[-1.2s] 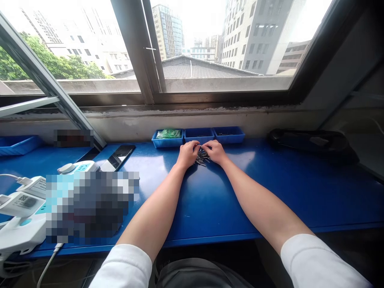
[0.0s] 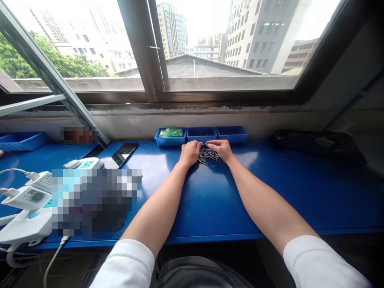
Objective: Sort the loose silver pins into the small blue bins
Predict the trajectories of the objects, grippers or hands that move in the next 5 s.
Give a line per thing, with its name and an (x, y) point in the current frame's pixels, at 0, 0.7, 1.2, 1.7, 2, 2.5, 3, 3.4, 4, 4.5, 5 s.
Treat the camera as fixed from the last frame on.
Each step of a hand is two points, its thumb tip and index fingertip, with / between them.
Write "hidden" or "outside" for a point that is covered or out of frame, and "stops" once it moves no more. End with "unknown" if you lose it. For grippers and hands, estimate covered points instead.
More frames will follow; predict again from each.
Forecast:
silver pin: (204, 145) (216, 132) hidden hidden hidden hidden hidden hidden hidden hidden hidden
silver pin: hidden hidden hidden hidden (204, 145) (203, 145) (204, 144) (204, 141) (217, 131) (218, 132) hidden
right hand: (207, 145)/(206, 143) (214, 143)/(218, 130) (203, 151)/(203, 152) (203, 150)/(205, 153) (205, 145)/(204, 147) (206, 146)/(206, 146) (207, 145)/(206, 144) (209, 145)/(207, 141) (217, 143)/(221, 130) (216, 144)/(220, 133) (203, 152)/(202, 148)

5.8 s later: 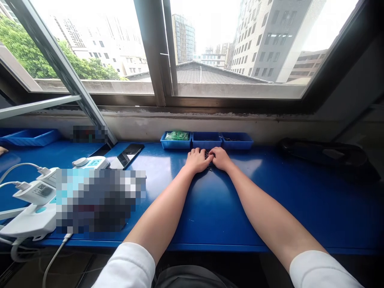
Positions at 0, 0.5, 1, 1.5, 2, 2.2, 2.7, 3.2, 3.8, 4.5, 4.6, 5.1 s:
silver pin: hidden hidden hidden hidden hidden hidden (211, 149) (211, 150) (215, 137) hidden hidden hidden
left hand: (213, 155)/(206, 151) (206, 153)/(210, 151) (208, 155)/(210, 156) (209, 156)/(209, 157) (209, 155)/(209, 157) (208, 153)/(209, 148) (209, 152)/(211, 151) (207, 148)/(208, 153) (205, 148)/(204, 149) stops
right hand: (212, 156)/(208, 156) (212, 152)/(211, 154) (212, 155)/(209, 153) (212, 152)/(213, 149) (211, 152)/(210, 154) (211, 149)/(210, 151) (208, 151)/(212, 149) (212, 151)/(212, 149) (210, 151)/(213, 139) (207, 155)/(208, 154) stops

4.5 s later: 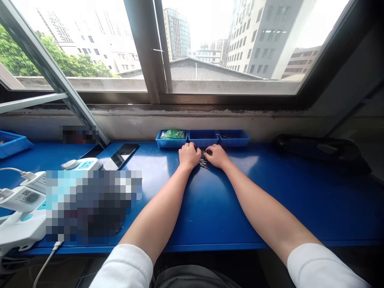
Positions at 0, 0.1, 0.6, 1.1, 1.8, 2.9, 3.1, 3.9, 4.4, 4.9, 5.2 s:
silver pin: hidden hidden hidden hidden (206, 148) (217, 134) (217, 134) hidden hidden hidden hidden
left hand: (198, 149)/(196, 147) (198, 148)/(196, 147) (200, 149)/(199, 148) (203, 151)/(205, 149) (202, 148)/(204, 152) (197, 146)/(198, 147) (197, 147)/(198, 148) (198, 150)/(198, 148) (199, 150)/(199, 148) (202, 149)/(201, 147) (203, 150)/(201, 153)
right hand: (204, 154)/(205, 152) (205, 153)/(205, 153) (206, 153)/(207, 155) (207, 148)/(207, 152) (208, 146)/(207, 148) (207, 150)/(211, 136) (206, 151)/(210, 137) (212, 145)/(214, 130) (215, 148)/(215, 142) (207, 153)/(206, 151) (206, 152)/(204, 153)

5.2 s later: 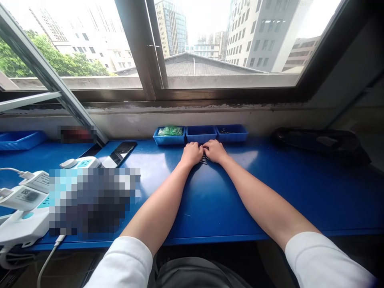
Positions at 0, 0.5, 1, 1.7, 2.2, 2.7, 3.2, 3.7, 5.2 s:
silver pin: hidden hidden hidden (206, 146) (204, 143) (205, 143) (207, 134) (225, 128) hidden
left hand: (201, 146)/(199, 149) (201, 146)/(203, 147) (201, 149)/(204, 149) (204, 148)/(206, 146) (201, 143)/(203, 146) (201, 144)/(203, 148) (196, 142)/(196, 139) (196, 145)/(195, 144) (202, 147)/(204, 147)
right hand: (204, 148)/(202, 149) (204, 149)/(202, 147) (204, 148)/(203, 148) (207, 143)/(206, 144) (207, 142)/(208, 146) (206, 142)/(207, 141) (209, 140)/(209, 136) (218, 142)/(224, 130) (205, 146)/(205, 148)

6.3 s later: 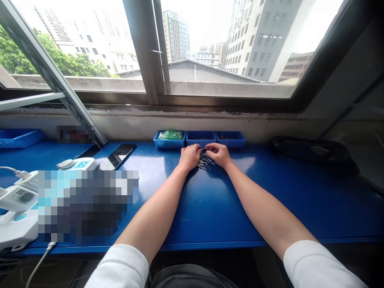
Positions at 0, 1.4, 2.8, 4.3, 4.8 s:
silver pin: hidden hidden (203, 150) (218, 135) hidden
right hand: (208, 151)/(205, 147) (204, 155)/(204, 154) (205, 152)/(203, 149) (213, 148)/(217, 135) (203, 150)/(206, 137)

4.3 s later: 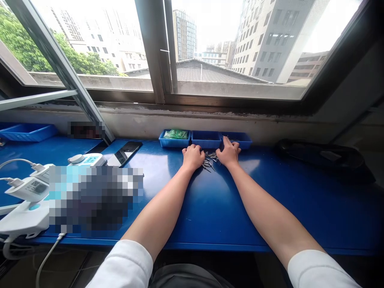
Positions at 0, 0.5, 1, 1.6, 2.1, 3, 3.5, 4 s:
left hand: (203, 151)/(202, 151) (203, 152)/(202, 152) (207, 150)/(208, 152) (208, 151)/(209, 153) (211, 150)/(210, 150) (207, 150)/(208, 151) (205, 149)/(208, 149) (202, 148)/(205, 151)
right hand: (218, 149)/(223, 136) (208, 150)/(212, 138) (206, 158)/(207, 155) (209, 153)/(207, 155) (211, 147)/(209, 150) (210, 148)/(209, 149) (212, 146)/(211, 151) (210, 149)/(209, 149)

